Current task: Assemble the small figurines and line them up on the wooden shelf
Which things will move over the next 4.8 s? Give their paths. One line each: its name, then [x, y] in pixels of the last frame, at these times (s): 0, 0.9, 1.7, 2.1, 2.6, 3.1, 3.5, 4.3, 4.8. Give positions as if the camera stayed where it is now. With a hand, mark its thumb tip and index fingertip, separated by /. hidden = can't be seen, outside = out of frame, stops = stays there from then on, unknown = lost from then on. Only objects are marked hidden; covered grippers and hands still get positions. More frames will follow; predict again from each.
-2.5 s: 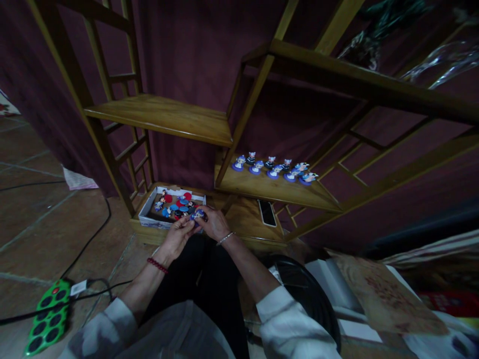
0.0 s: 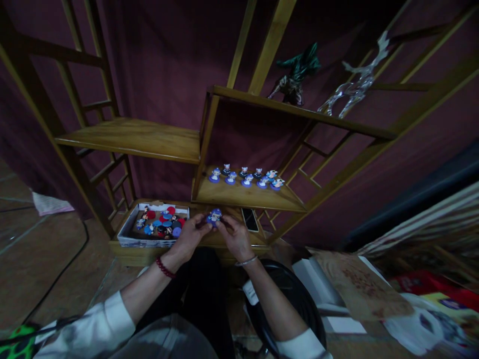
small blue and white figurine on a purple base: [214, 217] [221, 199] [217, 189] [215, 185] [215, 186] [215, 186] [214, 187] [213, 186] [214, 183]
left hand: [215, 225]/[215, 214] [220, 207]/[218, 197] [220, 200]/[221, 190] [215, 197]/[217, 184] [216, 196]/[216, 184] [216, 196]/[216, 188] [215, 197]/[215, 186] [214, 198]/[212, 186] [213, 203]/[220, 193]
right hand: [218, 223]/[216, 218] [221, 208]/[220, 200] [218, 194]/[217, 188] [216, 192]/[218, 180] [216, 191]/[217, 181] [215, 192]/[216, 183] [215, 192]/[216, 183] [215, 190]/[216, 181] [215, 187]/[214, 179]

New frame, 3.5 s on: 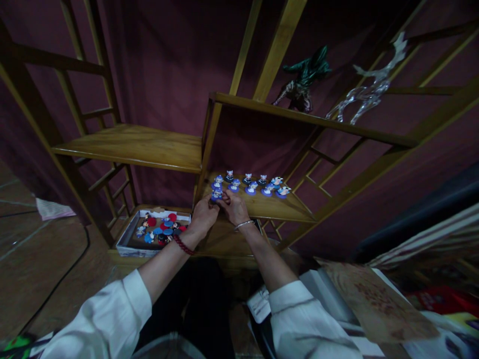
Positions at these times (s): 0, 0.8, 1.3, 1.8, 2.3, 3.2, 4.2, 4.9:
left hand: [218, 207]/[217, 195] [216, 208]/[214, 195] [215, 213]/[222, 202] [215, 214]/[219, 209] [216, 214]/[217, 212] [216, 215]/[218, 208] [213, 220]/[220, 215] [180, 242]/[185, 242]
right hand: [217, 201]/[218, 191] [217, 199]/[218, 189] [217, 196]/[216, 187] [216, 195]/[215, 187] [216, 193]/[217, 186] [216, 195]/[216, 184] [222, 209]/[221, 199] [187, 242]/[180, 233]

